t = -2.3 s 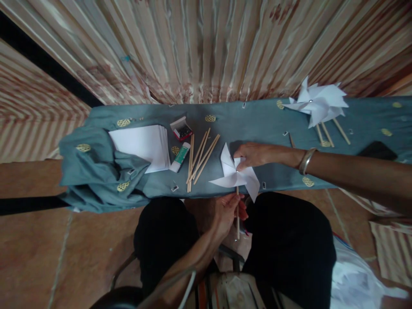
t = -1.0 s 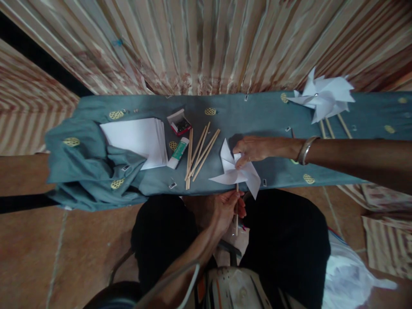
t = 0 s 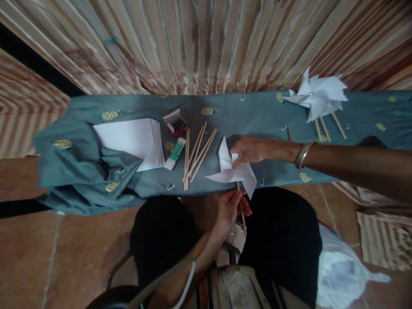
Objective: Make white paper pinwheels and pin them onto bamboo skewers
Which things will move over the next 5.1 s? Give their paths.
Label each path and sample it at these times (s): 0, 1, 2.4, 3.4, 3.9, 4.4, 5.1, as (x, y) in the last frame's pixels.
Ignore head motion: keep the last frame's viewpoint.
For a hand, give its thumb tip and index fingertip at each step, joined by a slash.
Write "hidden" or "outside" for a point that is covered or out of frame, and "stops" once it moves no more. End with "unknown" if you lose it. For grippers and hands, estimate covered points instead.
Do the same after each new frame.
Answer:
white paper pinwheel on a bamboo skewer: (232, 169) (242, 161) (244, 102) (263, 99) (268, 107) (273, 108) (271, 110)
left hand: (246, 189)/(246, 195) (250, 189)/(247, 190) (247, 134)/(247, 138) (259, 149)/(248, 142) (265, 154)/(252, 147) stops
right hand: (234, 166)/(236, 163) (244, 137)/(246, 141) (235, 173)/(235, 177) (267, 142)/(259, 139) (273, 137)/(270, 134) (267, 142)/(266, 142) (305, 124)/(304, 119)

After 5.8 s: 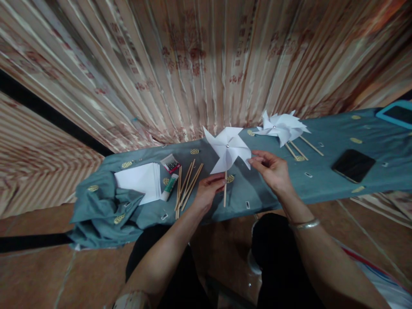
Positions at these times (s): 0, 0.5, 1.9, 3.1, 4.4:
right hand: (248, 160)/(250, 154) (239, 166)/(241, 160) (255, 153)/(258, 148) (241, 163)/(244, 159) (230, 172)/(235, 170)

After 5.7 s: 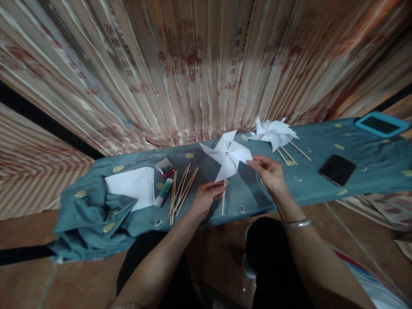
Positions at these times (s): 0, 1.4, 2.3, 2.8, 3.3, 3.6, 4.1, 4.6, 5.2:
white paper pinwheel on a bamboo skewer: (227, 154) (223, 153) (225, 153) (227, 154) (226, 153) (226, 154) (221, 151) (203, 144) (209, 145)
left hand: (229, 188)/(225, 183) (227, 185)/(222, 181) (227, 185)/(224, 181) (228, 187)/(224, 182) (228, 187)/(224, 183) (228, 187)/(224, 183) (224, 183)/(220, 179) (216, 177)/(212, 173) (220, 178)/(216, 174)
right hand: (245, 162)/(248, 159) (231, 172)/(234, 172) (228, 176)/(229, 175) (246, 161)/(242, 165) (243, 163)/(241, 167) (242, 163)/(238, 166) (233, 169)/(229, 172) (213, 189)/(212, 190) (213, 190)/(217, 196)

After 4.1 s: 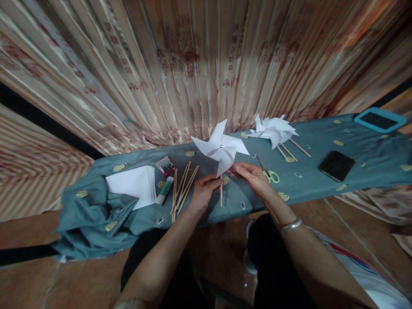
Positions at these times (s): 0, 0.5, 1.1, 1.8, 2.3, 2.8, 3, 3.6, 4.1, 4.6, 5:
white paper pinwheel on a bamboo skewer: (221, 148) (204, 141) (210, 143) (230, 127) (246, 134) (257, 132) (258, 132) (257, 132) (256, 133) (253, 135) (252, 136)
left hand: (225, 180)/(221, 176) (217, 174)/(213, 170) (221, 175)/(217, 171) (221, 178)/(219, 173) (221, 180)/(219, 175) (222, 179)/(220, 175) (223, 180)/(221, 176) (224, 182)/(223, 178) stops
right hand: (233, 166)/(229, 168) (214, 185)/(213, 187) (214, 187)/(218, 193) (238, 163)/(240, 170) (261, 166)/(264, 168) (272, 163)/(275, 166) (272, 163)/(275, 166) (270, 160)/(274, 163) stops

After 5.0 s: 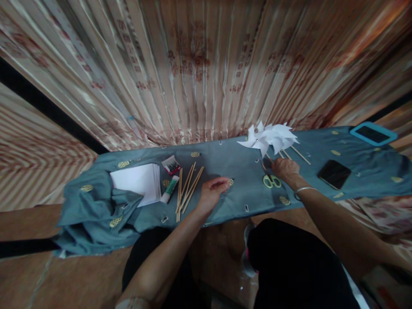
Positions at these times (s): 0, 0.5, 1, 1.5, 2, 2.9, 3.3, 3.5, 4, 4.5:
left hand: (231, 184)/(229, 181) (227, 187)/(226, 183) (216, 193)/(217, 188) (192, 186)/(195, 184) (163, 189)/(166, 189) (155, 202)/(157, 192) (152, 201)/(155, 197) (148, 199)/(154, 197) (147, 197)/(149, 196) (146, 195)/(146, 198)
right hand: (272, 164)/(276, 166) (270, 166)/(275, 168) (226, 182)/(228, 183) (217, 184)/(219, 184) stops

